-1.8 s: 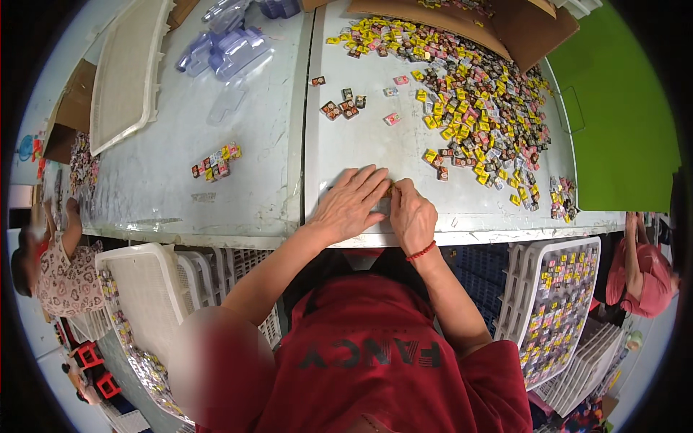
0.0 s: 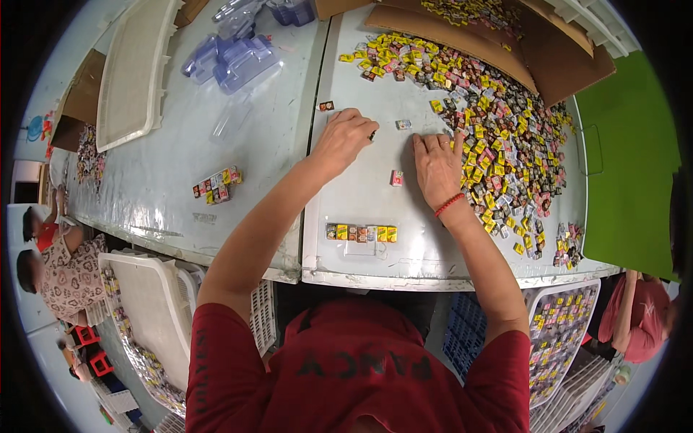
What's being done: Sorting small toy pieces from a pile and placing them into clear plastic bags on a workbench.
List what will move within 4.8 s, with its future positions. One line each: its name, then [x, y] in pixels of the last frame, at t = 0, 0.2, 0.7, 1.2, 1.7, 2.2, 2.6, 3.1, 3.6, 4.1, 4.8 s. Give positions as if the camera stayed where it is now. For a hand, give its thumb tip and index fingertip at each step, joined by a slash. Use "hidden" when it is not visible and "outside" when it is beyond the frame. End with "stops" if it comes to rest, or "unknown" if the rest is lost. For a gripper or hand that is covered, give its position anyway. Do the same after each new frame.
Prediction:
clear plastic tray filled with colorful pieces: [362, 235] [362, 235] [362, 235] [362, 235] [362, 235] [362, 235] [362, 235] [362, 235] [362, 235] [371, 236] [238, 187]
pink toy piece: [397, 178] [397, 178] [397, 178] [400, 187] [366, 251] [360, 253] [363, 250] [365, 242] [367, 235] [372, 237] [251, 191]
pink toy piece: hidden hidden [417, 162] [407, 192] [395, 225] hidden hidden hidden [379, 232] [384, 239] [262, 189]
black toy piece: [372, 135] [387, 154] stops
brown toy piece: hidden [353, 150] [379, 175] [372, 170] [363, 164] stops
left hand: [367, 148]/[375, 131] [361, 144]/[360, 129] [374, 181]/[379, 167] [397, 187]/[401, 171] [362, 240]/[362, 229] [354, 250]/[361, 241] [353, 254]/[360, 243] [362, 275]/[364, 236] [328, 220]/[327, 204] [330, 213]/[330, 200] [214, 183]/[214, 176]
right hand: [420, 152]/[419, 136] [423, 156]/[423, 140] [422, 166]/[418, 150] [415, 173]/[413, 158] [395, 230]/[398, 218] [374, 249]/[374, 240] [373, 256]/[373, 239] [375, 259]/[376, 237] [416, 226]/[419, 212] [415, 232]/[413, 226] [284, 167]/[285, 163]

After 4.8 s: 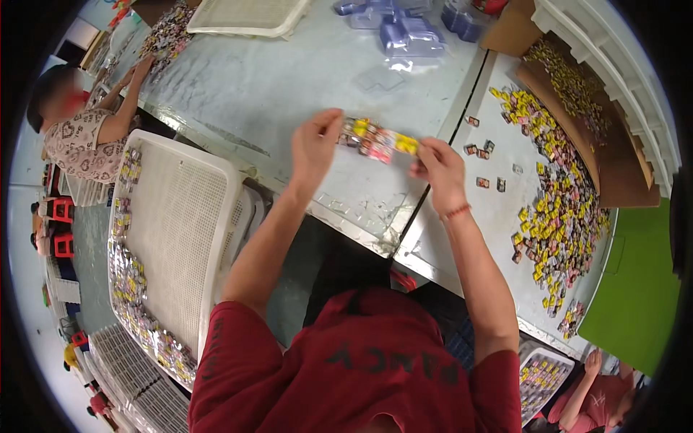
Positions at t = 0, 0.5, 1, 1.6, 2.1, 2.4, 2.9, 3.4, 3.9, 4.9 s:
clear plastic tray filled with colorful pieces: [376, 140] [352, 123] stops
clear T-shaped plastic tray: [379, 82] [379, 82] [391, 75] [474, 202] [462, 229] [477, 245] stops
pink toy piece: [375, 150] [348, 135] hidden hidden hidden hidden hidden hidden hidden hidden
pink toy piece: [384, 155] [358, 138] hidden hidden hidden hidden hidden hidden hidden hidden
black toy piece: [500, 184] [500, 184] [500, 184] [500, 184] [500, 184] [500, 184] [500, 184] [505, 183] [513, 174] [505, 238]
light gray toy piece: [518, 169] [518, 169] [518, 169] [518, 169] [518, 169] [518, 169] [518, 169] [518, 169] [510, 172] [490, 233]
black toy piece: [488, 146] [488, 146] [488, 146] [488, 146] [488, 146] [488, 146] [488, 146] hidden hidden [485, 231]
left hand: [342, 122]/[341, 115] [310, 112]/[305, 105] [391, 89]/[391, 85] [466, 216]/[459, 209] [467, 181]/[456, 180] [417, 85]/[413, 76] [461, 126]/[468, 116] [483, 149]/[490, 141] [498, 180]/[504, 165] [476, 232]/[481, 221]
right hand: [422, 147]/[419, 144] [396, 129]/[399, 124] [420, 195]/[420, 187] [491, 200]/[466, 191] [472, 214]/[466, 205] [483, 241]/[498, 229] [500, 239]/[513, 228] [502, 189]/[508, 178] [513, 179]/[514, 172] [499, 242]/[508, 230]

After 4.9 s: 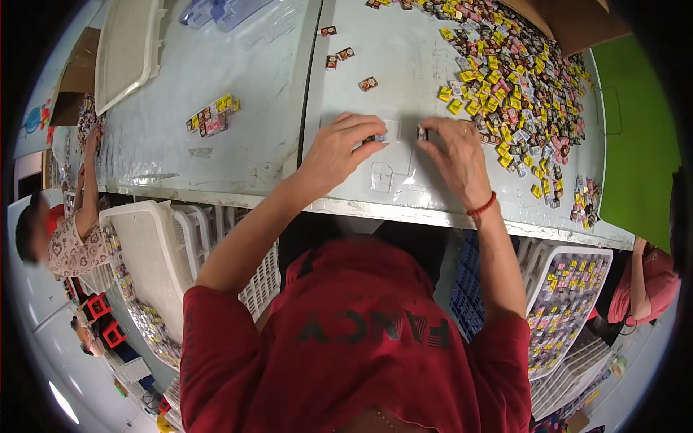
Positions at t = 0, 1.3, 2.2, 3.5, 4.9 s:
clear T-shaped plastic tray: [390, 162] [379, 157] [385, 153] [383, 147] [385, 161]
black toy piece: [422, 133] [409, 158] [401, 150] hidden hidden
light gray toy piece: [380, 137] [360, 150] [385, 135] [387, 141] hidden
black toy piece: [369, 139] hidden hidden [375, 140] [374, 153]
yellow toy piece: hidden hidden hidden [450, 125] [434, 110]
left hand: [379, 143]/[380, 127] [361, 158]/[361, 143] [382, 139]/[387, 127] [373, 156]/[375, 132] [427, 116]/[434, 104]
right hand: [426, 140]/[426, 121] [410, 165]/[414, 147] [407, 159]/[402, 139] [400, 152]/[400, 138] [449, 138]/[460, 123]

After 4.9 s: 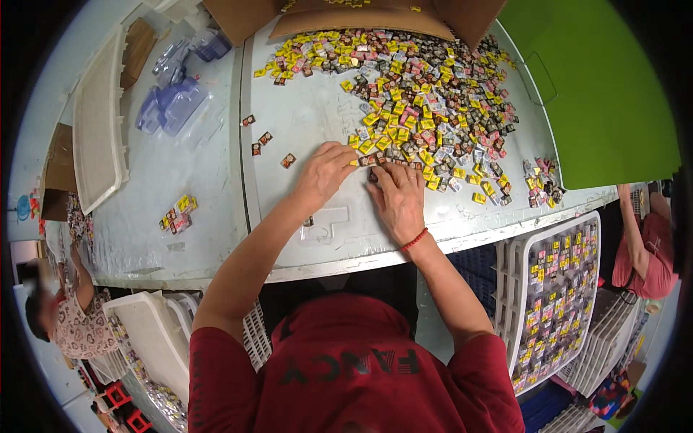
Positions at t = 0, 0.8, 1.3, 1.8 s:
yellow toy piece: [354, 162] [330, 170] [341, 162] [347, 167]
left hand: [352, 169]/[354, 157] [332, 176]/[334, 164] [346, 171]/[345, 155] [347, 175]/[348, 161]
right hand: [376, 183]/[380, 165] [390, 135]/[386, 124] [403, 134]/[404, 124] [395, 197]/[395, 189]

